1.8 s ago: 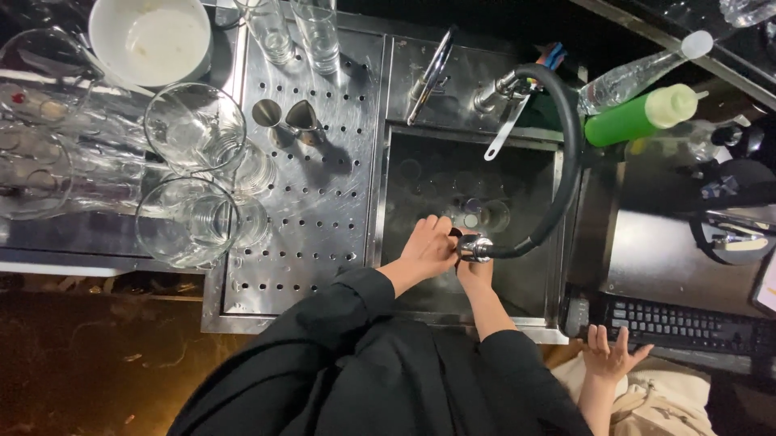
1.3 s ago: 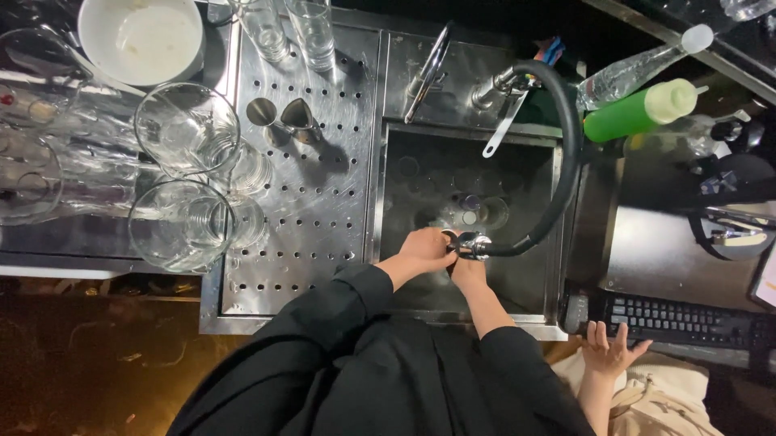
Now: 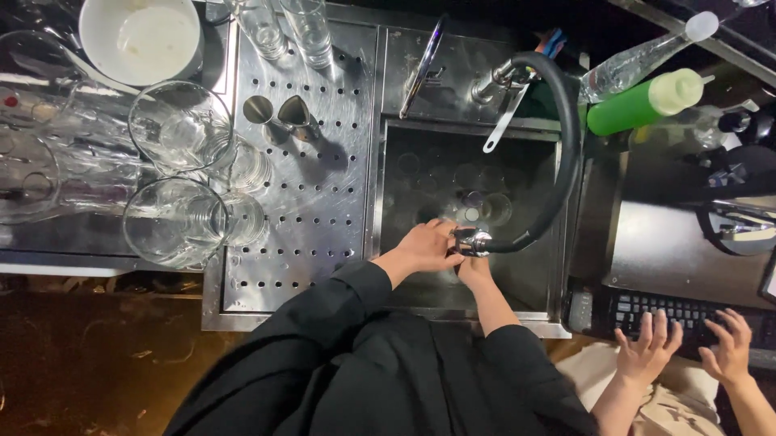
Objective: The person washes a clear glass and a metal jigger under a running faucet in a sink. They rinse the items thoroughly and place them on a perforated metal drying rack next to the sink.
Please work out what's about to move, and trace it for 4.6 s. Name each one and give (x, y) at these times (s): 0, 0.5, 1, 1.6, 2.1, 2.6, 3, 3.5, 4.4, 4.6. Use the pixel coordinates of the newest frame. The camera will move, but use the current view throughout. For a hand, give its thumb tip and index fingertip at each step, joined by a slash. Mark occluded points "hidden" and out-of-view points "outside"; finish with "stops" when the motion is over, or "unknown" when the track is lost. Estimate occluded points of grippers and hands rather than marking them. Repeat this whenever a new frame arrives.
left hand: (474, 261)/(441, 250) (455, 250)/(443, 254) (468, 253)/(473, 232) (465, 208)/(467, 224) (464, 245)/(453, 249) (468, 252)/(454, 238) (453, 249)/(437, 242) (451, 250)/(440, 257) (459, 260)/(447, 252) (455, 248)/(438, 243)
right hand: (458, 251)/(449, 240) (459, 250)/(451, 238) (461, 255)/(454, 242) (459, 272)/(454, 248) (461, 249)/(456, 245) (472, 263)/(465, 251) (462, 249)/(460, 236) (464, 255)/(461, 238) (514, 108)/(539, 81) (511, 120)/(542, 89)

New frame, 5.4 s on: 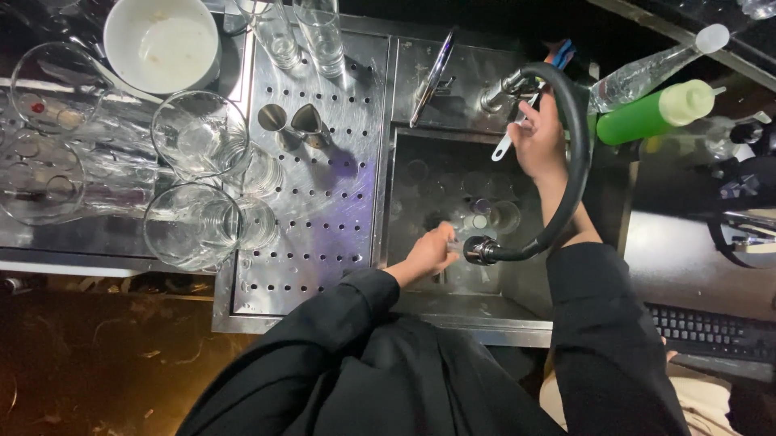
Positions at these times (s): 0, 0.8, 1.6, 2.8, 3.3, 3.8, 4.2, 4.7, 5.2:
steel double-cone jigger: (446, 257) (430, 223) (354, 81) (352, 96) stops
dark metal jigger: (309, 125) (309, 125) (309, 125) (317, 126) (421, 206) (461, 243) stops
left hand: (457, 255)/(450, 238) (442, 207)/(432, 227) (368, 85)/(357, 92) (331, 152)/(316, 124) (411, 216)/(408, 217) (454, 254)/(458, 246) (461, 252)/(463, 243) (457, 255)/(454, 247) (460, 256)/(452, 243)
right hand: (505, 122)/(545, 85) (524, 149)/(560, 112) (502, 163)/(532, 129) (502, 129)/(540, 97) (494, 120)/(522, 87) (522, 110)/(549, 74) (517, 122)/(543, 98) (516, 127)/(544, 101) (508, 127)/(543, 95)

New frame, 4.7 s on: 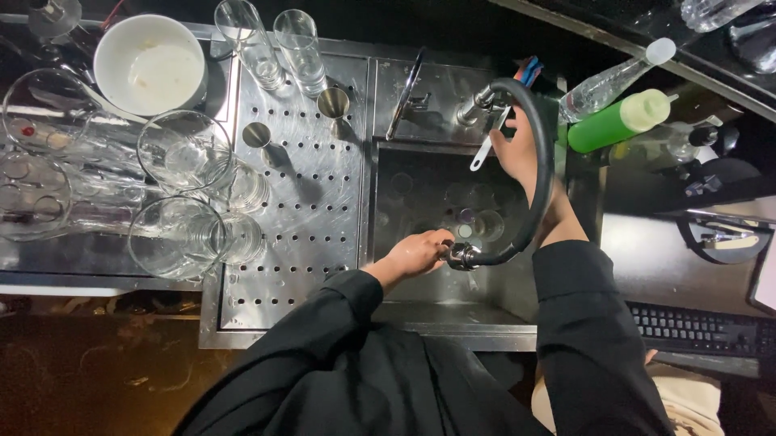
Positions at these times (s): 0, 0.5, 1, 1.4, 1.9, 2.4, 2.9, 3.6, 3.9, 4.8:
dark metal jigger: (445, 252) (443, 249) (442, 259) (442, 269) (448, 270) (449, 265) stops
left hand: (444, 261)/(441, 254) (447, 263)/(438, 250) (453, 235)/(451, 240) (461, 243)/(460, 251) (449, 262)/(448, 258) (439, 252)/(441, 255) (444, 261)/(434, 261) (446, 265)/(442, 255) (442, 266)/(441, 251) (453, 253)/(453, 248)
right hand: (493, 135)/(518, 111) (485, 136)/(516, 105) (507, 167)/(521, 152) (459, 246)/(454, 240) (446, 260)/(445, 249) stops

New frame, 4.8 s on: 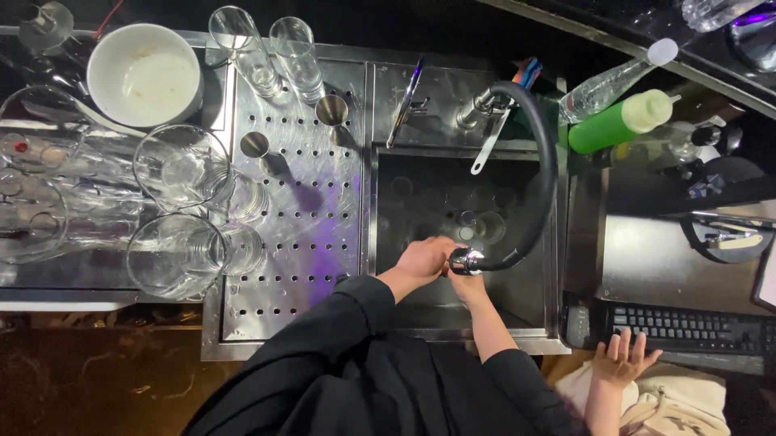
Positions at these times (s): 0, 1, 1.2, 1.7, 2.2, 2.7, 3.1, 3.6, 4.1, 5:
left hand: (454, 258)/(454, 253) (456, 255)/(460, 251) (449, 260)/(452, 255) (453, 264)/(452, 256) (450, 258)/(447, 257) (454, 265)/(447, 257) (461, 285)/(468, 255) (457, 265)/(459, 257) (453, 266)/(465, 259) (441, 259)/(439, 272)

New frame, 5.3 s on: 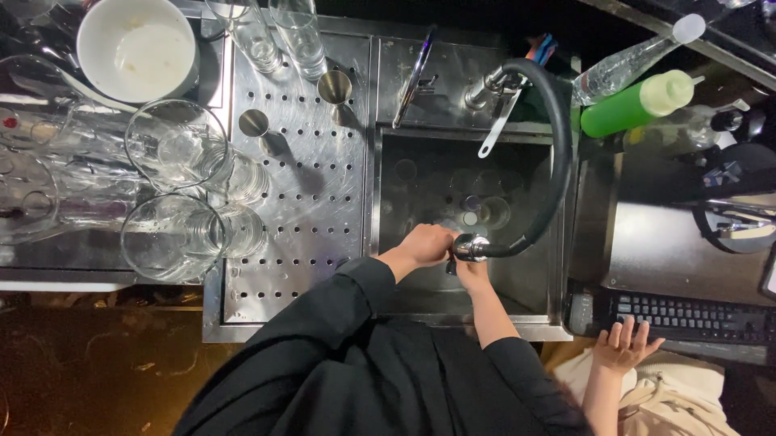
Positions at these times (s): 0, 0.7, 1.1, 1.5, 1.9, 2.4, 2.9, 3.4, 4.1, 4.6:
dark metal jigger: (452, 259) (456, 249) (454, 248) (449, 248) (459, 243) (463, 245) (456, 242) stops
left hand: (447, 248)/(441, 253) (453, 247)/(468, 229) (452, 243)/(460, 235) (444, 239)/(447, 234) (457, 237)/(460, 234) (458, 241)/(461, 243) (452, 239)/(449, 245) (445, 243)/(442, 249) (458, 244)/(468, 248) (461, 242)/(464, 233)
right hand: (452, 245)/(450, 242) (446, 251)/(450, 242) (441, 258)/(447, 246) (443, 253)/(451, 246) (466, 244)/(473, 232) (483, 237)/(485, 232) (461, 246)/(476, 231) (461, 246)/(474, 233) (459, 244)/(469, 232) (458, 246)/(465, 235)

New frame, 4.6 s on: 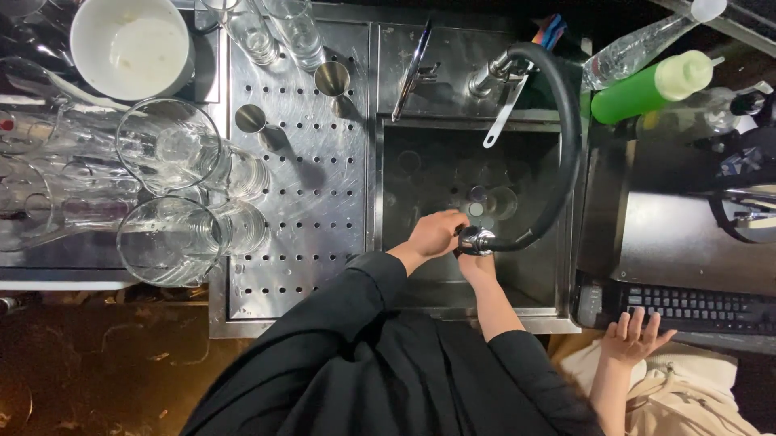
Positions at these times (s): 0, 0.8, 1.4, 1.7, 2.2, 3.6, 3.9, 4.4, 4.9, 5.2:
dark metal jigger: (460, 240) (459, 240) (459, 242) (462, 241) (464, 240) (450, 254) (442, 241) (454, 246) (466, 251) (470, 251)
left hand: (466, 234)/(469, 225) (459, 237)/(460, 229) (458, 232)/(457, 231) (472, 239)/(480, 226) (467, 231)/(470, 230) (447, 240)/(438, 252) (435, 223)/(423, 244) (459, 224)/(449, 223) (472, 256)/(470, 243) (477, 253)/(477, 240)
right hand: (463, 238)/(470, 226) (463, 242)/(466, 234) (464, 244)/(463, 238) (465, 245)/(463, 239) (471, 249)/(463, 247) (456, 248)/(447, 250) (461, 245)/(442, 246) (464, 254)/(470, 244) (458, 261)/(458, 246) (468, 256)/(471, 239)

